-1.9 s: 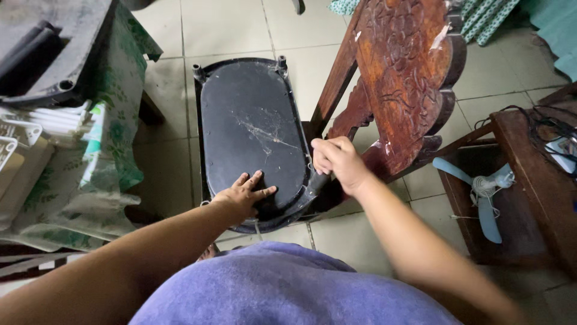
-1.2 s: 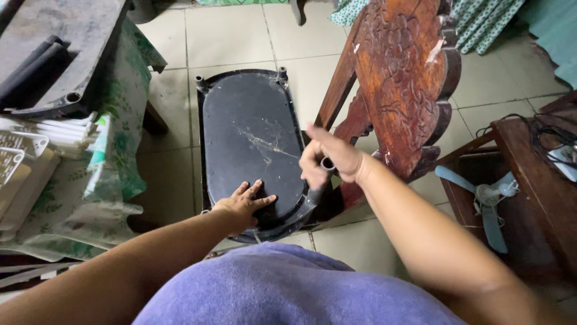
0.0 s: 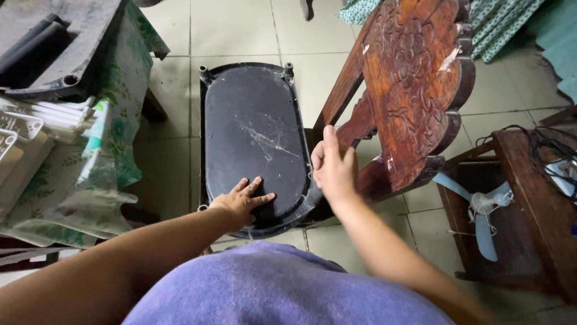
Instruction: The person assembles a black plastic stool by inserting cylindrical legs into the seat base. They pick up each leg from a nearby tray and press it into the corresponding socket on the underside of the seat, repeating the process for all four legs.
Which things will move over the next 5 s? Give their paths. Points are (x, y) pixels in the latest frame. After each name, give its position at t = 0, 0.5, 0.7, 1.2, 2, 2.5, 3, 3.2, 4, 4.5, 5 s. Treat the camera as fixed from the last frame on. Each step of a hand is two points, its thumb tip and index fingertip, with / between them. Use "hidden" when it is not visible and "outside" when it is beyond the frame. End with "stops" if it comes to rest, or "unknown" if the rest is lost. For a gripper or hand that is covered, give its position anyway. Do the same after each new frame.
black tube leg: (318, 185) (320, 183) (319, 181) (320, 185) (319, 185) (312, 179) (321, 181) (319, 178) (319, 178) (340, 175) (338, 172)
black tube leg: (30, 51) (30, 51) (30, 51) (30, 51) (30, 51) (30, 51) (45, 34) (44, 36) (149, 129) (197, 169) (189, 174)
left hand: (254, 223)/(274, 196) (256, 223)/(276, 195) (257, 222)/(276, 193) (256, 222)/(274, 193) (97, 85)/(98, 76) (39, 50)/(29, 31) (42, 59)/(16, 43) (25, 45)/(8, 45) (174, 139)/(185, 141) (217, 175)/(213, 186) (211, 182)/(203, 190)
right hand: (330, 127)/(319, 165) (313, 126)/(315, 171) (330, 119)/(316, 159) (343, 117)/(324, 151) (340, 133)/(332, 153) (339, 133)/(329, 147) (355, 135)/(344, 148) (353, 130)/(343, 142) (338, 129)/(327, 145) (340, 114)/(336, 138) (337, 114)/(332, 135)

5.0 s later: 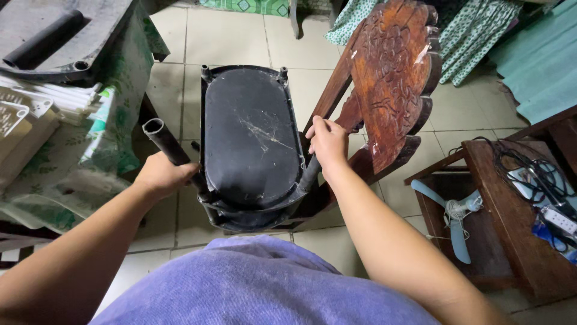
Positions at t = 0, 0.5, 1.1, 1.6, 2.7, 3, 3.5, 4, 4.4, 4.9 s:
black tube leg: (313, 169) (310, 170) (294, 161) (294, 161) (294, 161) (294, 161) (294, 161) (294, 161) (294, 161) (312, 146)
black tube leg: (177, 156) (191, 163) (182, 162) (164, 159) (139, 128) (150, 133) (162, 127) (166, 120) (173, 126) (179, 124)
left hand: (196, 166)/(188, 173) (203, 181)/(202, 177) (174, 187)/(177, 170) (144, 165)/(163, 158) (166, 140)/(164, 136) (174, 147)/(179, 145) (212, 138)/(210, 132) (222, 122)/(209, 136) (212, 111)/(203, 132) (212, 109)/(205, 122)
right hand: (316, 118)/(310, 136) (322, 121)/(315, 136) (209, 150)/(213, 147) (185, 186)/(205, 155) (175, 171)/(190, 166) (172, 175)/(190, 164) (196, 163)/(206, 153) (201, 171)/(206, 158) (187, 163)/(197, 145) (280, 128)/(288, 123)

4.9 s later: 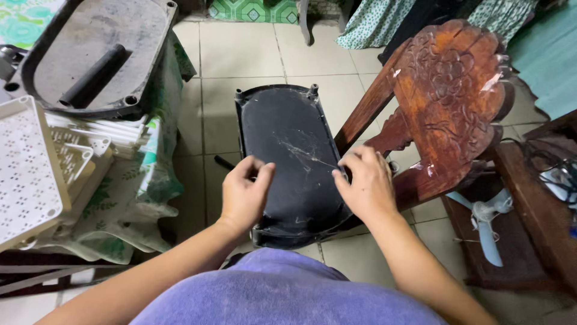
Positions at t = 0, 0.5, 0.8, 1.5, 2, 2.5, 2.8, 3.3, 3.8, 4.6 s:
black tube leg: (370, 187) (361, 176) (364, 178) (359, 183) (366, 181) (369, 177) (369, 178) (368, 177) (368, 181) (350, 164)
black tube leg: (253, 199) (259, 201) (261, 202) (265, 206) (272, 210) (275, 209) (275, 209) (277, 210) (277, 213) (253, 191)
left hand: (271, 169)/(266, 182) (259, 175)/(261, 189) (265, 170)/(264, 182) (284, 187)/(274, 197) (273, 158)/(272, 187) (279, 161)/(278, 183) (274, 163)/(276, 188) (286, 169)/(284, 187) (285, 163)/(281, 188) (256, 199)/(260, 182)
right hand: (337, 174)/(343, 168) (347, 147)/(358, 154) (348, 153)/(357, 157) (348, 154)/(357, 158) (349, 155)/(359, 159) (352, 153)/(363, 157) (353, 153)/(364, 157) (353, 153)/(361, 156) (355, 151)/(361, 154) (238, 186)/(227, 181)

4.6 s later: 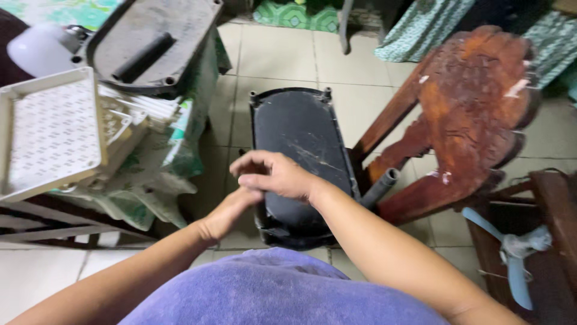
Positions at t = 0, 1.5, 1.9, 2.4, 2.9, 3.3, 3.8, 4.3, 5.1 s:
black plastic stool base: (299, 158) (299, 158) (299, 158) (299, 158) (299, 158) (299, 158) (299, 158) (311, 139) (295, 143)
black tube leg: (257, 188) (235, 183) (253, 178) (254, 176) (260, 177) (266, 176) (262, 173) (290, 170) (279, 192)
left hand: (260, 197)/(269, 184) (245, 200)/(250, 194) (249, 199)/(259, 201) (236, 163)/(248, 162) (270, 191)/(278, 183) (268, 194)/(279, 183) (272, 171)/(269, 161) (294, 158)/(285, 158) (279, 198)/(283, 195)
right hand: (245, 180)/(237, 174) (221, 126)/(223, 166) (263, 127)/(241, 158) (250, 122)/(249, 149) (274, 122)/(256, 146) (269, 129)/(261, 151) (300, 193)/(297, 198) (293, 206)/(282, 211) (284, 187)/(277, 176)

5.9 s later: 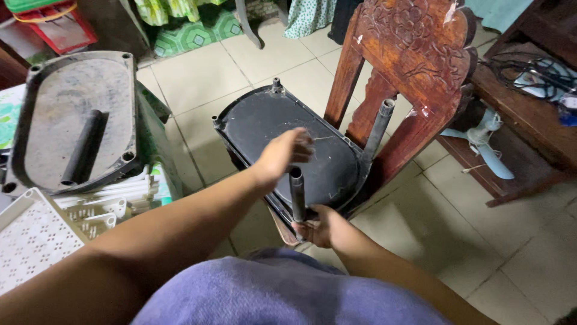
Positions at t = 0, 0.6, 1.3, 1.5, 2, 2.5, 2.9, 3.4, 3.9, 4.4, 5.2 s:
black plastic stool base: (290, 152) (285, 146) (301, 142) (294, 139) (265, 151) (285, 166) (292, 170) (295, 173) (295, 174) (285, 167) (293, 167)
black tube leg: (377, 131) (377, 131) (380, 102) (361, 80) (330, 67) (306, 64) (319, 73) (327, 74) (280, 74) (230, 88) (236, 92)
black tube leg: (298, 195) (298, 195) (297, 189) (280, 160) (319, 119) (352, 110) (377, 129) (389, 135) (345, 88) (286, 66) (303, 67)
left hand: (299, 131)/(313, 142) (273, 201)/(278, 211) (285, 182)/(295, 185) (277, 171)/(287, 173) (298, 161)/(300, 164) (246, 222)/(229, 245) (218, 220)/(233, 233) (244, 235)/(250, 238) (286, 262)/(291, 261) (325, 241)/(333, 238) (338, 222)/(344, 225)
right hand: (312, 206)/(301, 219) (356, 159)/(365, 149) (365, 152)/(368, 148) (357, 136)/(364, 125) (332, 143)/(325, 145) (340, 123)/(333, 125) (350, 128)/(344, 141) (400, 103)/(376, 125) (338, 32)/(337, 59) (279, 42)/(280, 40) (365, 194)/(356, 194)

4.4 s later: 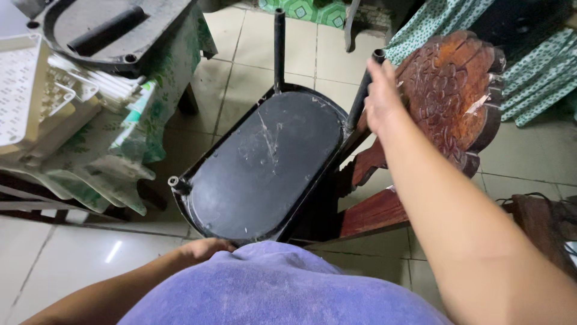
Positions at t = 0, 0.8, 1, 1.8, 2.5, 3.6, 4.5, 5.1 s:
black plastic stool base: (266, 164) (275, 171) (292, 171) (287, 167) stops
black tube leg: (279, 50) (287, 60) (296, 59) (283, 52) stops
black tube leg: (362, 90) (369, 105) (378, 99) (363, 98) stops
black tube leg: (105, 31) (105, 31) (105, 31) (105, 31) outside (149, 188) (126, 197) (140, 185)
left hand: (229, 252)/(239, 256) (255, 251)/(259, 258) (236, 251)/(235, 250) (153, 55)/(159, 55) (149, 31)/(145, 12) (219, 133)/(215, 141) (188, 141)/(186, 150) (202, 196)/(214, 185)
right hand: (370, 60)/(378, 61) (291, 261)/(285, 252) (320, 253)/(313, 243) (235, 209)/(237, 197) (229, 212)/(247, 198) (271, 227)/(278, 203) (227, 212)/(241, 198) (237, 173)/(248, 160)

